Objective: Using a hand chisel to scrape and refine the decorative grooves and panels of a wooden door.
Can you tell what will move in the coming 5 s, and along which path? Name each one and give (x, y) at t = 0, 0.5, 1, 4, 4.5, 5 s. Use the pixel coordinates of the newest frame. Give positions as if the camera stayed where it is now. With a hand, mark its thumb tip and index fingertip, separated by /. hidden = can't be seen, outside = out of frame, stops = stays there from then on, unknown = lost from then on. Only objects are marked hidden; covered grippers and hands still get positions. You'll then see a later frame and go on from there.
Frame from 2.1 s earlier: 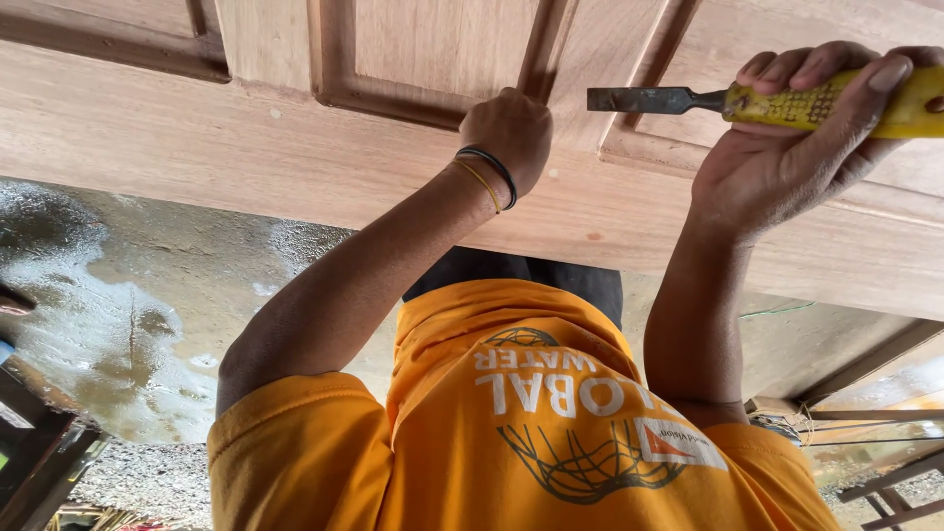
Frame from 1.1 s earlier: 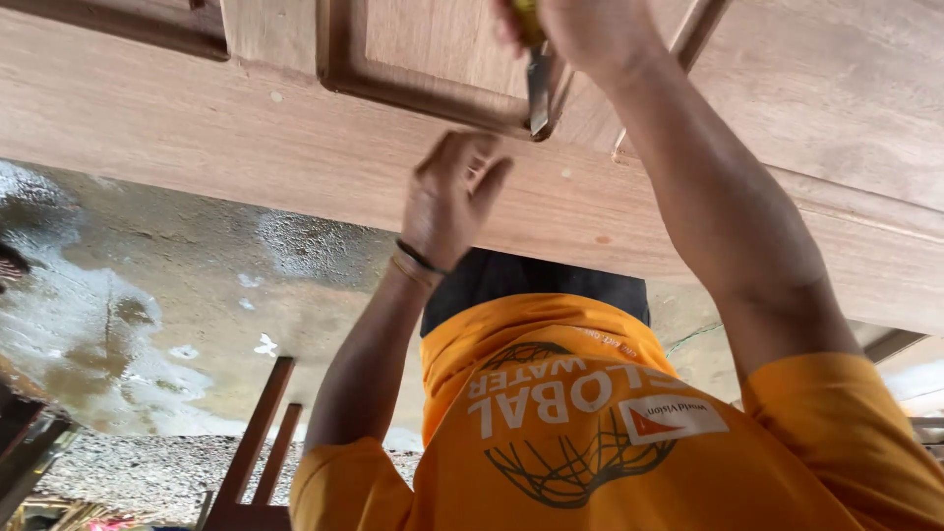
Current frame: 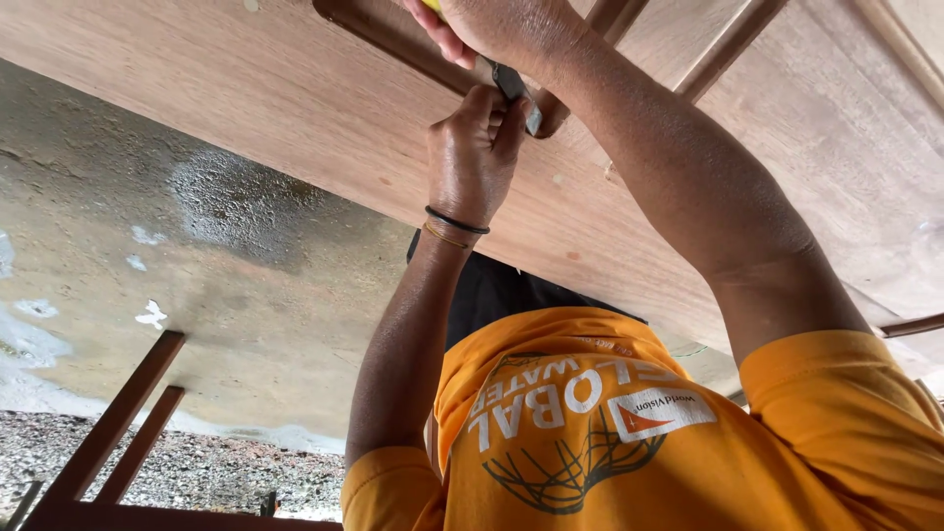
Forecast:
yellow-handled chisel: (501, 74) (507, 73) (501, 68) hidden hidden (674, 44)
left hand: (526, 100)/(508, 122) (529, 99)/(511, 122) (533, 97)/(515, 119) (467, 107)/(443, 128) (519, 93)/(531, 109) (578, 89)/(563, 103)

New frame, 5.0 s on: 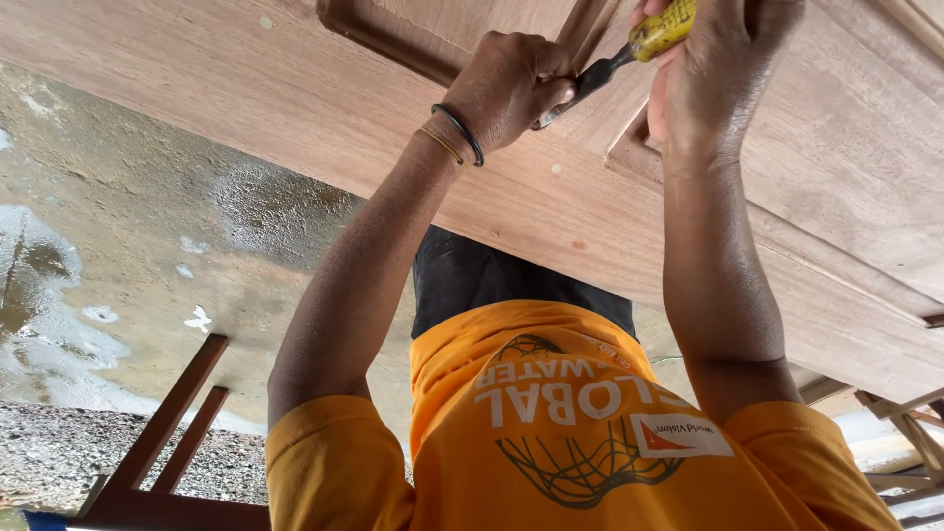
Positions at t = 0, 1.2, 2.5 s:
yellow-handled chisel: (651, 38) (781, 79) (487, 17)
left hand: (569, 87)/(555, 101) (519, 116)/(541, 106) (520, 96)/(506, 104)
right hand: outside (913, 50)/(873, 49) outside

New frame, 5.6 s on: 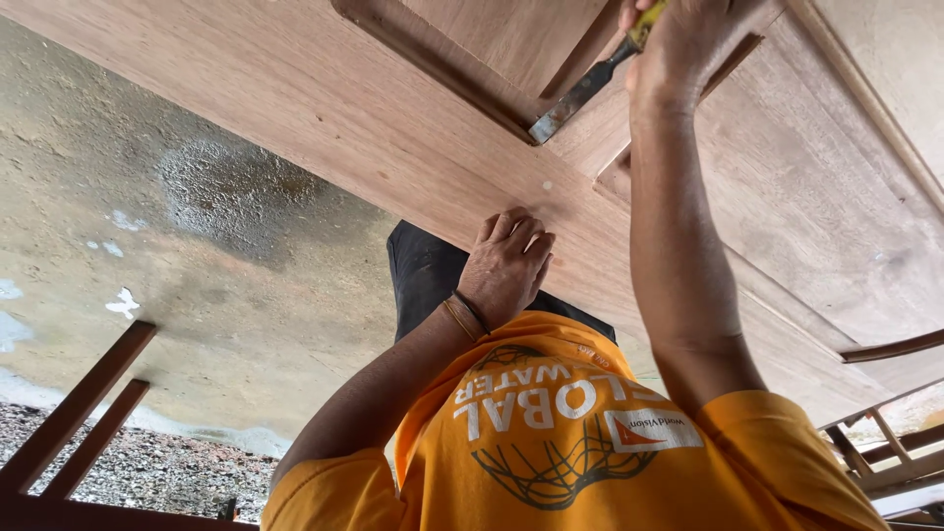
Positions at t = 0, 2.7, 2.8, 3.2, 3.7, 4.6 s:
yellow-handled chisel: (637, 38) hidden hidden (732, 142) (694, 153) (684, 169)
left hand: (548, 254)/(549, 239) (531, 127)/(530, 135) (537, 127)/(530, 133) (586, 150)/(570, 174) (576, 155)/(596, 163) (578, 157)/(591, 176)

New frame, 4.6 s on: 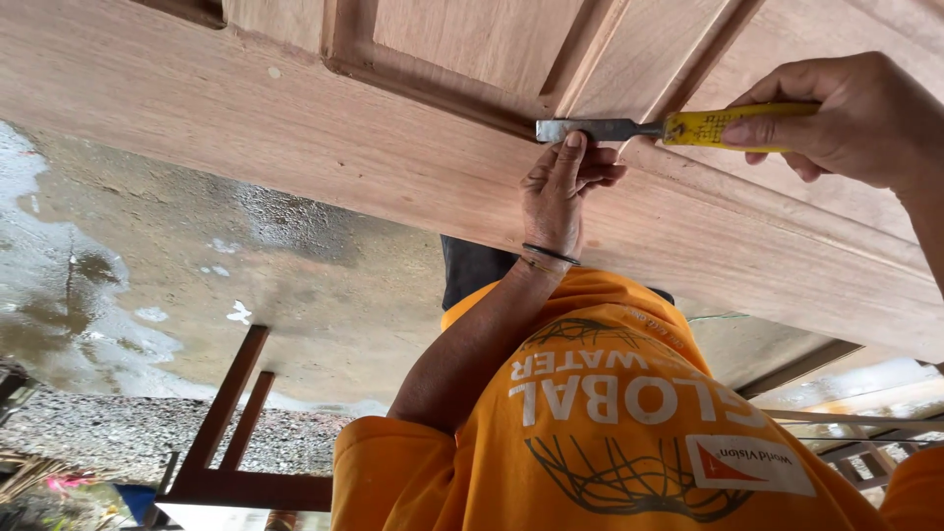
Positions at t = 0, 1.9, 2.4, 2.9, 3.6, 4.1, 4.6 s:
yellow-handled chisel: (693, 128) (511, 86) (518, 91) (517, 92) (515, 93) (518, 90) (504, 100)
left hand: (575, 138)/(593, 153) (520, 103)/(521, 109) (528, 105)/(524, 118) (528, 108)/(519, 127) (529, 109)/(520, 128) stops

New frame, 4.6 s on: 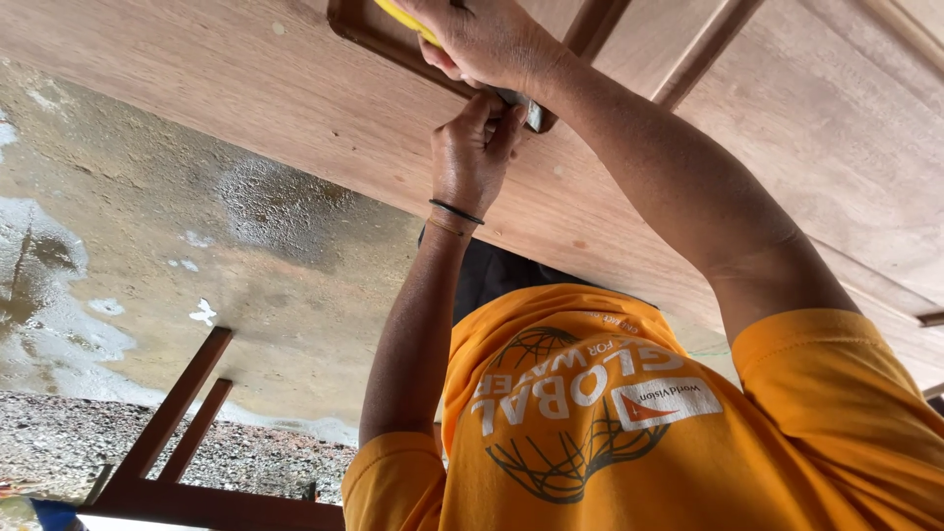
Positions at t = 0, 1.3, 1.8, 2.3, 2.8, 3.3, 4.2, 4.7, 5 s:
yellow-handled chisel: (499, 91) (838, 39) (862, 132) (860, 187) (824, 194) (812, 186) (833, 213) (847, 243) (853, 275)
left hand: (525, 110)/(513, 130) (543, 131)/(550, 140) (543, 78)/(539, 63) (556, 261)/(525, 263) (467, 148)/(480, 120) (341, 20)/(348, 26) (416, 67)/(435, 36) (583, 183)/(598, 169) (590, 171)/(615, 148)
right hand: outside/(440, 47) outside/(816, 5) outside/(878, 75) outside/(883, 144) (881, 173)/(860, 152) (858, 159)/(842, 143) (887, 191)/(860, 177) outside/(870, 208) outside/(856, 254)

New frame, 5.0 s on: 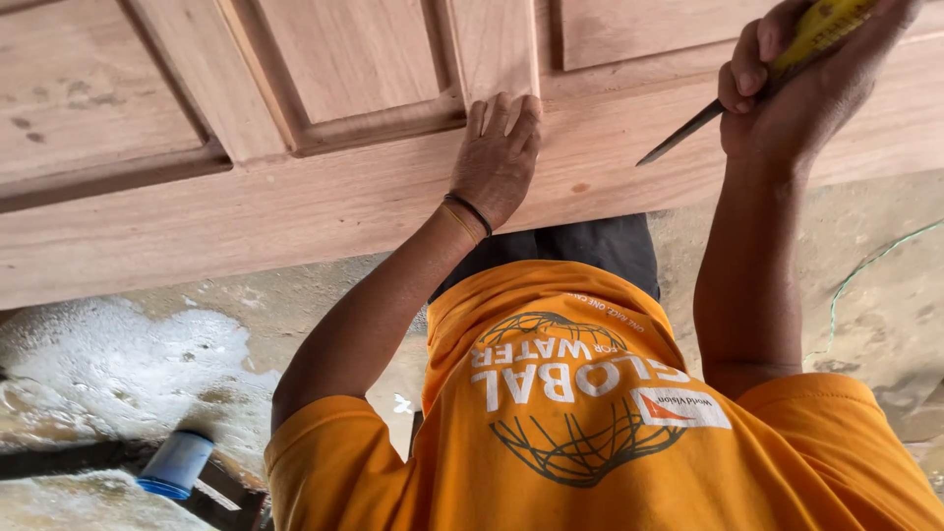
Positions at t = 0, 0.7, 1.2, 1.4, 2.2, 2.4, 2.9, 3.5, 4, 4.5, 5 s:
yellow-handled chisel: (789, 59) (915, 21) outside outside outside outside outside outside outside outside outside
left hand: (531, 135)/(536, 103) (582, 168)/(579, 104) (625, 112)/(573, 62) (685, 83)/(581, 57) (646, 85)/(580, 49) (596, 88)/(536, 71) (578, 88)/(544, 43) (708, 100)/(702, 96) (677, 82)/(615, 54) (636, 89)/(600, 72) (811, 107)/(830, 30)
right hand: outside/(790, 33) outside outside outside outside outside outside outside outside outside outside

